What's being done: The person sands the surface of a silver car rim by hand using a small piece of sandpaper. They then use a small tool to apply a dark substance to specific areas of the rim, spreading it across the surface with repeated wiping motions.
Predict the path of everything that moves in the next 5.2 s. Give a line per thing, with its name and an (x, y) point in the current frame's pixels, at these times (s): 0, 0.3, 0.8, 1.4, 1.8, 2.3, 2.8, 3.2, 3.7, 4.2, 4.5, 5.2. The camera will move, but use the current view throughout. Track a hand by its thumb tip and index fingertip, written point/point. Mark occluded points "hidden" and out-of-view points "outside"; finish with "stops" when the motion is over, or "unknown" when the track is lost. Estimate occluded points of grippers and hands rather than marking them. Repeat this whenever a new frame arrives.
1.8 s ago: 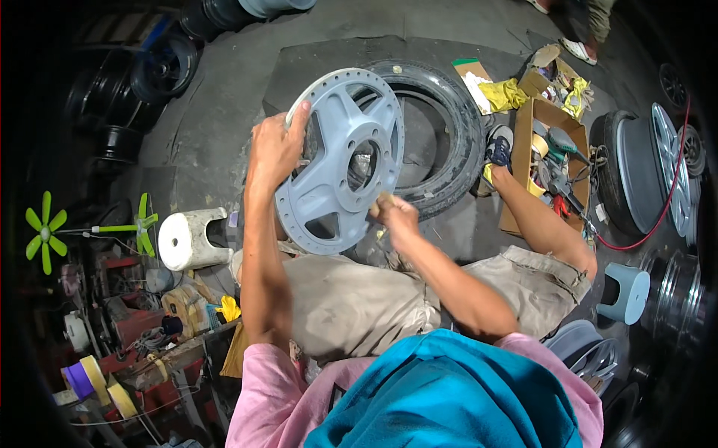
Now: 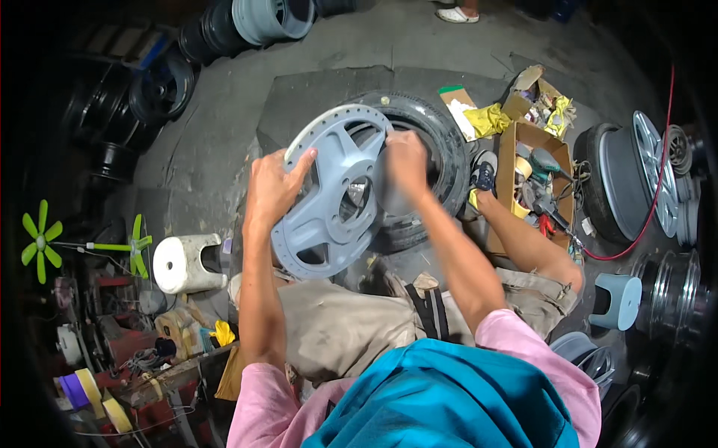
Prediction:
silver five-spoke rim face: (334, 190) (320, 195) (326, 193) (317, 198) (314, 199) (318, 200) (312, 200) (310, 204) stops
small piece of sandpaper: (389, 134) (390, 144) (350, 138) (340, 136) (323, 192) (328, 165) (324, 248) (327, 244) (290, 236) (296, 249) (343, 237) (351, 255)
left hand: (315, 152)/(298, 161) (299, 149)/(282, 165) (306, 138)/(297, 166) (285, 135)/(286, 171) (280, 136)/(292, 170) (281, 133)/(290, 166) (262, 139)/(272, 170) (251, 148)/(267, 177) (254, 147)/(269, 176) (255, 149)/(266, 179) (257, 146)/(267, 176) (246, 152)/(257, 180)
right hand: (392, 140)/(390, 138) (389, 152)/(383, 148) (356, 156)/(350, 141) (350, 168)/(341, 153) (340, 199)/(330, 189) (340, 186)/(329, 168) (338, 265)/(328, 251) (344, 254)/(329, 241) (303, 259)/(288, 243) (308, 250)/(306, 250) (357, 258)/(345, 237) (361, 275)/(351, 254)

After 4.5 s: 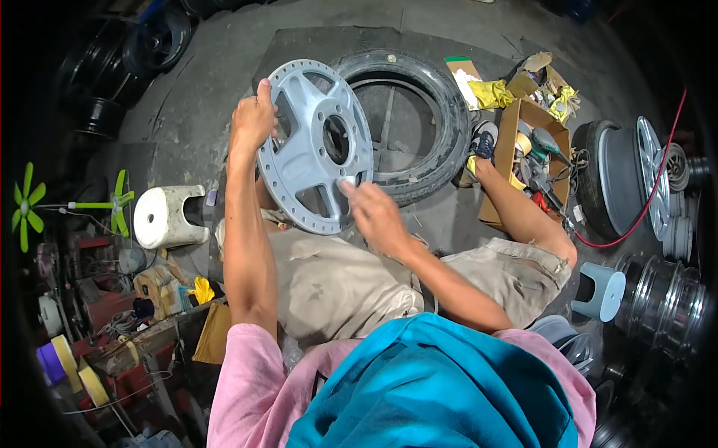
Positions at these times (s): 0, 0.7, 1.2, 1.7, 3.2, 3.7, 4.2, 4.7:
silver five-spoke rim face: (316, 146) (313, 148) (311, 147) (313, 148) (314, 146) (333, 137) (329, 135) (322, 137)
small piece of sandpaper: (347, 184) (351, 205) (352, 192) (349, 207) (377, 158) (378, 143) (357, 98) (346, 99)
left hand: (268, 79)/(272, 113) (255, 86)/(261, 117) (256, 83)/(261, 114) (256, 84)/(262, 116) (258, 83)/(260, 120) (285, 76)/(280, 115) (294, 72)/(289, 114) (287, 75)/(284, 112)
right hand: (358, 207)/(348, 184) (359, 227)/(351, 204) (362, 213)/(349, 201) (350, 222)/(351, 203) (379, 160)/(375, 167) (379, 149)/(373, 150) (362, 111)/(358, 109) (354, 117)/(353, 114)

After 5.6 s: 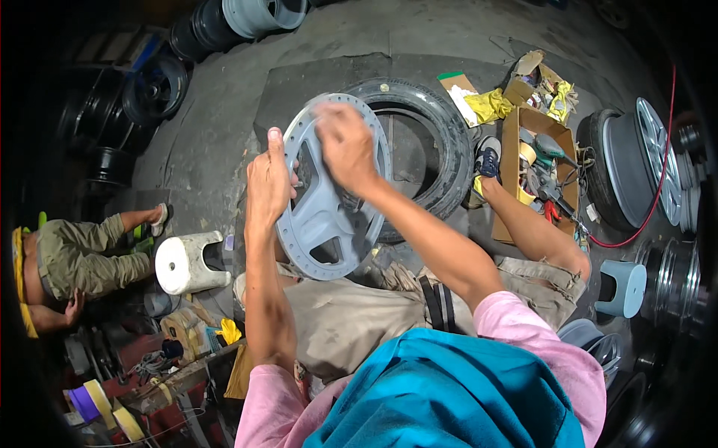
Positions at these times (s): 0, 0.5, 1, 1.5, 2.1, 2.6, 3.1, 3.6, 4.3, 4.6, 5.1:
silver five-spoke rim face: (331, 188) (332, 185) (327, 190) (334, 200) (328, 193) (333, 188) (340, 187) (359, 187) (366, 189) (381, 192) (406, 183)
small piece of sandpaper: (317, 111) (388, 159) (334, 275) (296, 124) (364, 148) (358, 137) (381, 195) (377, 199) (378, 214) (377, 216) (374, 220)
left hand: (270, 129)/(293, 170) (267, 132)/(286, 170) (264, 136)/(283, 157) (272, 138)/(302, 159) (292, 153)/(293, 168) (296, 145)/(300, 157) (304, 147)/(306, 157) (331, 150)/(326, 163) (348, 151)/(341, 161) (378, 176)/(368, 169) (356, 263)/(350, 249)
right hand: (327, 130)/(320, 122) (385, 157)/(387, 160) (347, 287)/(341, 275) (299, 137)/(295, 126) (374, 162)/(365, 153) (367, 144)/(362, 139) (390, 210)/(386, 202) (373, 205)/(366, 203) (389, 221)/(383, 214) (394, 205)/(379, 202) (422, 191)/(407, 189)

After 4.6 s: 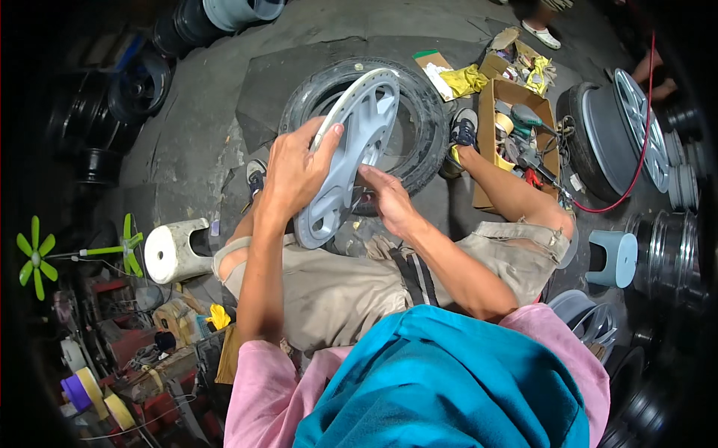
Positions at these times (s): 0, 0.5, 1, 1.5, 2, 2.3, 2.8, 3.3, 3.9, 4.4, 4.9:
silver five-spoke rim face: (348, 155) (372, 146) (326, 182) (334, 169) (349, 154) (343, 158) (348, 164) (350, 167) (336, 187) (341, 173) (341, 152)
small piece of sandpaper: (348, 183) (345, 186) (341, 189) (366, 151) (364, 188) (375, 148) (363, 186) (370, 188) (347, 198) (332, 206) (369, 162)
left hand: (339, 134)/(331, 131) (328, 226)/(322, 213) (290, 148)/(292, 164) (322, 101)/(312, 118) (353, 87)/(338, 101) (341, 91)/(327, 107) (351, 103)/(332, 117) (337, 259)/(326, 241) (304, 238)/(300, 243) (309, 119)/(303, 141) (341, 80)/(309, 100)
right hand: (363, 169)/(349, 168) (389, 154)/(375, 153) (343, 180)/(328, 185) (385, 173)/(380, 165) (372, 192)/(363, 193) (401, 166)/(389, 159) (367, 184)/(353, 187) (377, 179)/(358, 186) (354, 192)/(333, 199) (339, 216)/(329, 209) (377, 189)/(383, 184)

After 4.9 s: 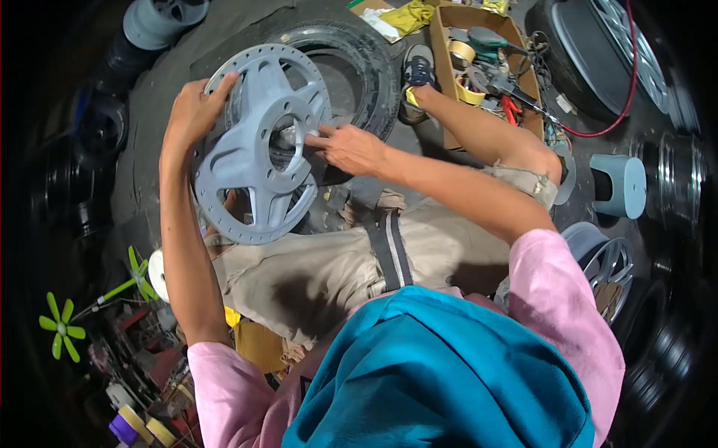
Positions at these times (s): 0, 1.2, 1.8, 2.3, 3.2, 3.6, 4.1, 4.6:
silver five-spoke rim face: (263, 142) (265, 150) (284, 145) (311, 143) (280, 155) (283, 141) (291, 129) (289, 133)
small piece of sandpaper: (305, 137) (300, 124) (399, 66) (348, 57) (331, 150) (307, 175) (286, 202) (382, 168)
left hand: (234, 73)/(216, 104) (243, 79)/(231, 106) (290, 94)/(262, 95) (283, 134)/(269, 122) (216, 126)/(234, 117) (214, 83)/(203, 83) (240, 93)/(234, 58) (251, 107)/(240, 74)
right hand: (321, 162)/(327, 154) (307, 130)/(315, 117) (410, 65)/(398, 63) (352, 64)/(351, 66) (333, 153)/(327, 158) (302, 183)/(313, 178) (289, 207)/(295, 196) (371, 175)/(378, 171)

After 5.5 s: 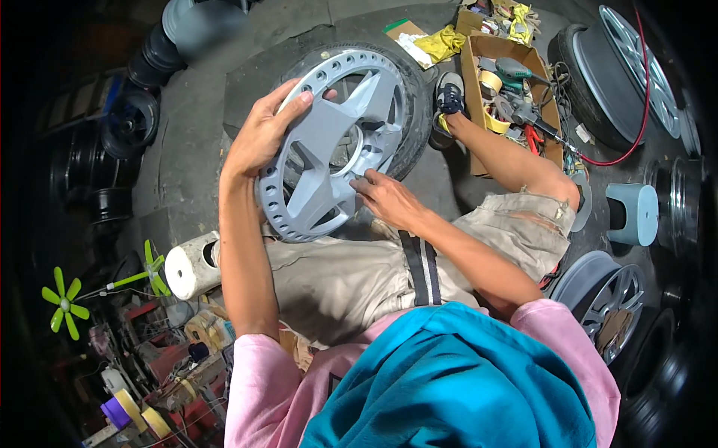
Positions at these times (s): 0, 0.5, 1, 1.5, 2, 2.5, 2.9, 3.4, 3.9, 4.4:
silver five-spoke rim face: (333, 143) (312, 147) (311, 148) (315, 147) (318, 145) (315, 147) (316, 145) (322, 140) (321, 142) (328, 142)
left hand: (312, 94)/(325, 87) (282, 107)/(295, 94) (292, 92)/(305, 83) (300, 82)/(315, 69) (302, 83)/(317, 76) (292, 107)/(305, 92) (290, 110)/(301, 95) (287, 107)/(299, 93) stops
right hand: (365, 197)/(359, 187) (368, 196)/(357, 186) (389, 190)/(372, 182) (383, 185)/(359, 174) (383, 182)/(359, 170) (361, 199)/(354, 188) (363, 199)/(354, 189) (350, 189)/(344, 192) (355, 200)/(351, 194) (372, 200)/(355, 183)

